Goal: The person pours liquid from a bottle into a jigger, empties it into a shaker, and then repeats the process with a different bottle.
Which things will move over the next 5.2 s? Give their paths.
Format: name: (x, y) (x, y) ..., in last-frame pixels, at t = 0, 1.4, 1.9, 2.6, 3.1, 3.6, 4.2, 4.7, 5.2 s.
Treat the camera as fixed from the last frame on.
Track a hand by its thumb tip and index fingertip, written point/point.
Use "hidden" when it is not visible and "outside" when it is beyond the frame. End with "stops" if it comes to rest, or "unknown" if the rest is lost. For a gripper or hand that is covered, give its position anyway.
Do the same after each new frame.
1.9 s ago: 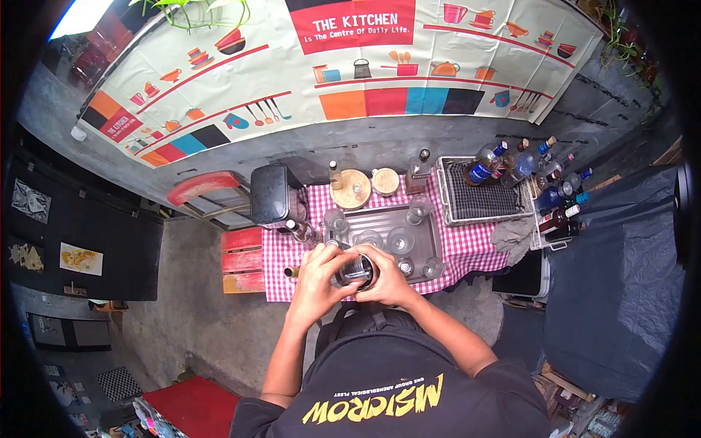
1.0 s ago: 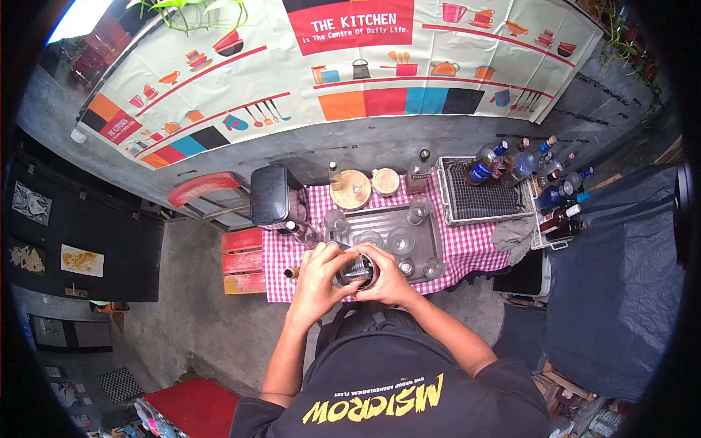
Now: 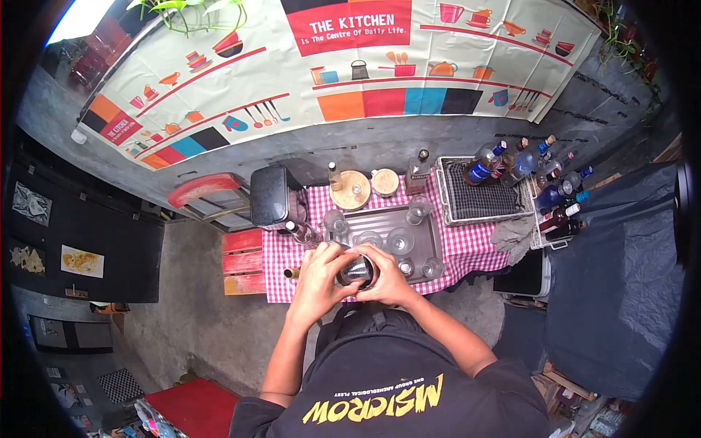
small clear glass jigger: (350, 267) (344, 261) (350, 267) (351, 265) (342, 273) (323, 277) (297, 289) (285, 292) (284, 292)
metal shaker cup: (359, 272) (377, 264) (386, 262) (389, 267) (383, 273) (385, 276) (360, 268) (386, 271) (386, 271)
left hand: (357, 286)/(355, 256) (350, 278)/(341, 247) (353, 284)/(347, 252) (359, 279)/(347, 251) (353, 284)/(335, 262) (334, 288)/(316, 263) (304, 302)/(293, 274) (287, 306)/(282, 277) (288, 307)/(281, 279)
right hand: (355, 294)/(349, 251) (365, 286)/(369, 244) (373, 284)/(378, 239) (383, 285)/(382, 250) (382, 287)/(377, 259) (387, 288)/(377, 264) (347, 272)/(353, 253) (337, 263)/(348, 243) (328, 254)/(339, 236)

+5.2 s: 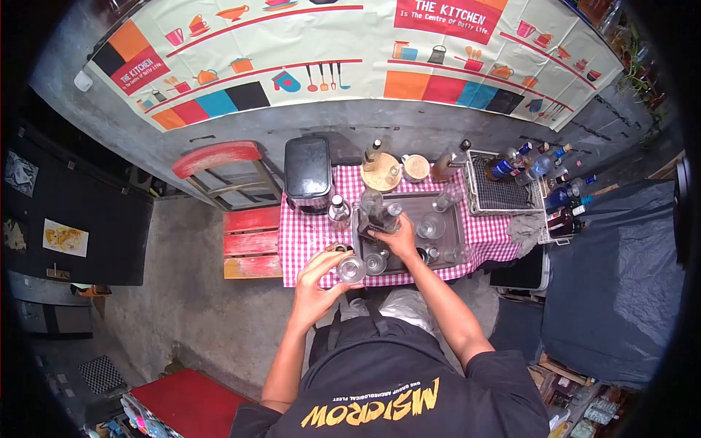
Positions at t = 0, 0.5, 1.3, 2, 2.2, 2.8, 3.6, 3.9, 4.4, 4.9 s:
small clear glass jigger: (352, 269) (383, 256) (466, 226) (501, 221) (504, 219) (509, 222) stops
dark liquor bottle with a dark blue neck: (381, 221) (447, 204) (513, 217) (548, 209) (551, 209) (556, 209) stops
left hand: (354, 286)/(350, 254) (386, 275)/(382, 241) (465, 242)/(465, 210) (502, 238)/(501, 205) (505, 236)/(504, 204) (510, 239)/(509, 207) stops
right hand: (371, 233)/(383, 215) (448, 211)/(449, 191) (515, 238)/(514, 210) (550, 230)/(554, 195) (552, 229)/(556, 194) (557, 229)/(561, 194) (560, 228)/(565, 192) stops

